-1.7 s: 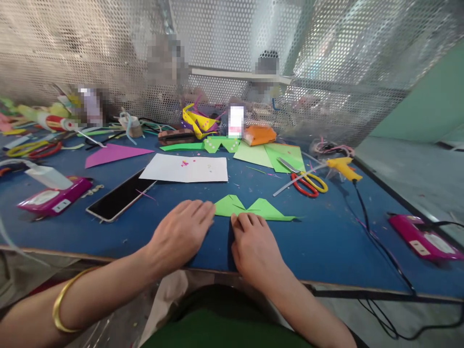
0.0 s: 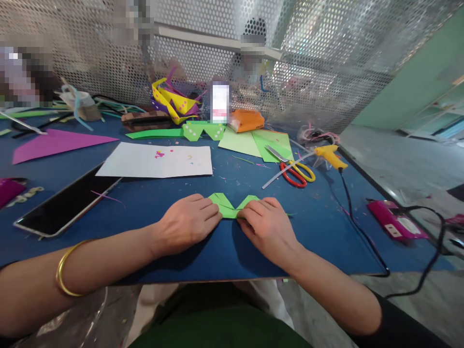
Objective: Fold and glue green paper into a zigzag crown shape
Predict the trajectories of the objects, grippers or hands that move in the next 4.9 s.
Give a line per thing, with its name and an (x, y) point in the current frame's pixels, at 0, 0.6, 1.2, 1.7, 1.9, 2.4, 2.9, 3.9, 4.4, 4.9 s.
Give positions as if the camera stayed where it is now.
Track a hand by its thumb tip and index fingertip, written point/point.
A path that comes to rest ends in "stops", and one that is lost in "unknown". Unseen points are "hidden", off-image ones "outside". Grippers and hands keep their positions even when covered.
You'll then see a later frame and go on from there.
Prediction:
green folded paper strip with two peaks: (233, 213) (233, 211) (234, 212) (235, 211) (236, 212) (237, 211) (241, 208) (247, 205) (246, 205) (250, 203)
left hand: (219, 218)/(218, 219) (220, 210)/(218, 216) (222, 208)/(212, 210) (222, 209)/(228, 210) (229, 224)/(233, 217) (230, 233)/(231, 218) (234, 239)/(244, 217) (244, 237)/(253, 218) (241, 235)/(253, 218) (247, 238)/(256, 218)
right hand: (240, 215)/(239, 219) (245, 210)/(244, 217) (244, 210)/(245, 212) (243, 209)/(246, 210) (244, 209)/(245, 210) (253, 210)/(251, 207) (252, 209)/(252, 201) (262, 210)/(262, 202) (268, 209)/(267, 201) (280, 207)/(275, 204)

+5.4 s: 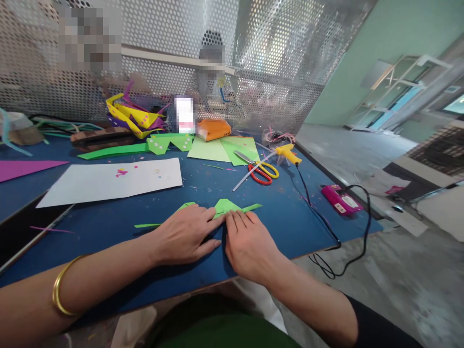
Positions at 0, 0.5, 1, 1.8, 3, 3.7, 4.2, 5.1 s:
green folded paper strip with two peaks: (220, 207) (221, 211) (210, 217) (206, 218) (207, 219) (207, 222) (205, 221) (197, 193)
left hand: (220, 241)/(226, 222) (221, 244)/(230, 220) (202, 252)/(210, 226) (187, 221)/(185, 227) (166, 222)/(152, 231) (190, 247)/(193, 227) (157, 244)/(160, 237) (192, 181)/(192, 187)
right hand: (228, 238)/(226, 215) (236, 232)/(235, 212) (226, 236)/(229, 216) (190, 259)/(196, 224) (186, 256)/(195, 223) (195, 251)/(194, 224) (206, 240)/(197, 223) (200, 181)/(202, 187)

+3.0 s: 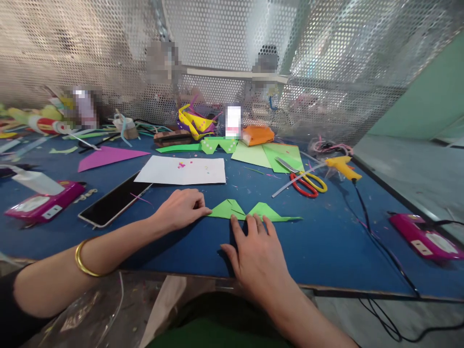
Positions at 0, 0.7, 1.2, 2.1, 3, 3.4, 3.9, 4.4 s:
green folded paper strip with two peaks: (245, 215) (245, 217) (244, 216) (240, 189) (241, 194) (243, 192) (245, 190) (241, 196)
left hand: (210, 209)/(199, 213) (229, 235)/(232, 219) (204, 225)/(205, 220) (237, 177)/(236, 182) (234, 185)/(224, 191) (227, 186)/(230, 191) (231, 182)/(222, 188) (235, 181)/(232, 185)
right hand: (224, 243)/(234, 216) (232, 240)/(233, 217) (242, 233)/(235, 217) (244, 178)/(245, 185) (251, 185)/(250, 190) (253, 183)/(253, 190) (256, 181)/(255, 188) (249, 188)/(248, 193)

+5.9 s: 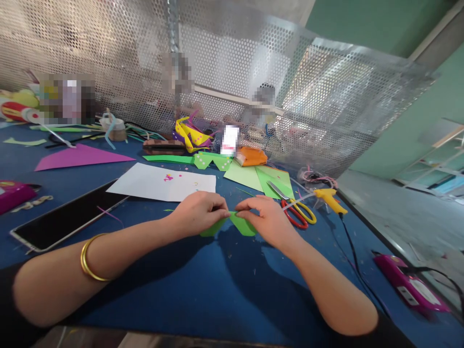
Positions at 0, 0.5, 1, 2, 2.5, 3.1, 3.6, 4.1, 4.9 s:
green folded paper strip with two peaks: (233, 217) (234, 219) (234, 216) (228, 222) (229, 218) (226, 225) (223, 225) (217, 218) (230, 217)
right hand: (237, 211)/(236, 215) (239, 211)/(238, 216) (243, 210)/(245, 217) (239, 212)/(240, 220) (245, 210)/(245, 218) (241, 217)/(245, 223) (244, 215)/(246, 223) (248, 209)/(250, 217) (241, 208)/(241, 215)

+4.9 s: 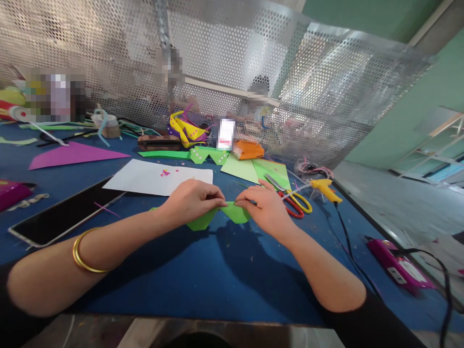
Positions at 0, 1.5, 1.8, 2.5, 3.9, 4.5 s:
green folded paper strip with two peaks: (226, 209) (232, 221) (234, 235) (237, 232) (234, 233) (232, 230)
yellow hot glue gun with glue stick: (326, 189) (326, 189) (326, 189) hidden hidden (274, 239)
right hand: (237, 200)/(237, 207) (251, 223)/(244, 220) (256, 237)/(252, 241) unknown

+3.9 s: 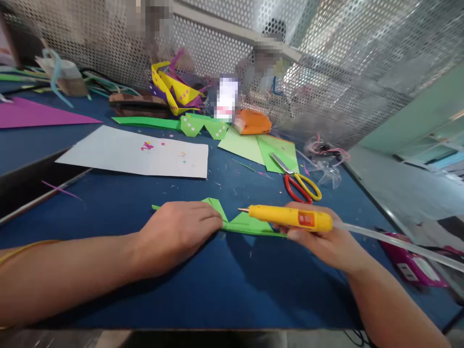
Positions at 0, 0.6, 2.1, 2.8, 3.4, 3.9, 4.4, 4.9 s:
yellow hot glue gun with glue stick: hidden (276, 233) (285, 225) (284, 225) (295, 212) (291, 212) (296, 216) (295, 217)
left hand: (218, 225)/(221, 229) (214, 228)/(221, 234) (221, 225)/(224, 230) (221, 219)/(209, 224) (225, 225)/(226, 231) (217, 244)/(221, 241) (210, 242)/(228, 214) (219, 272)/(240, 236)

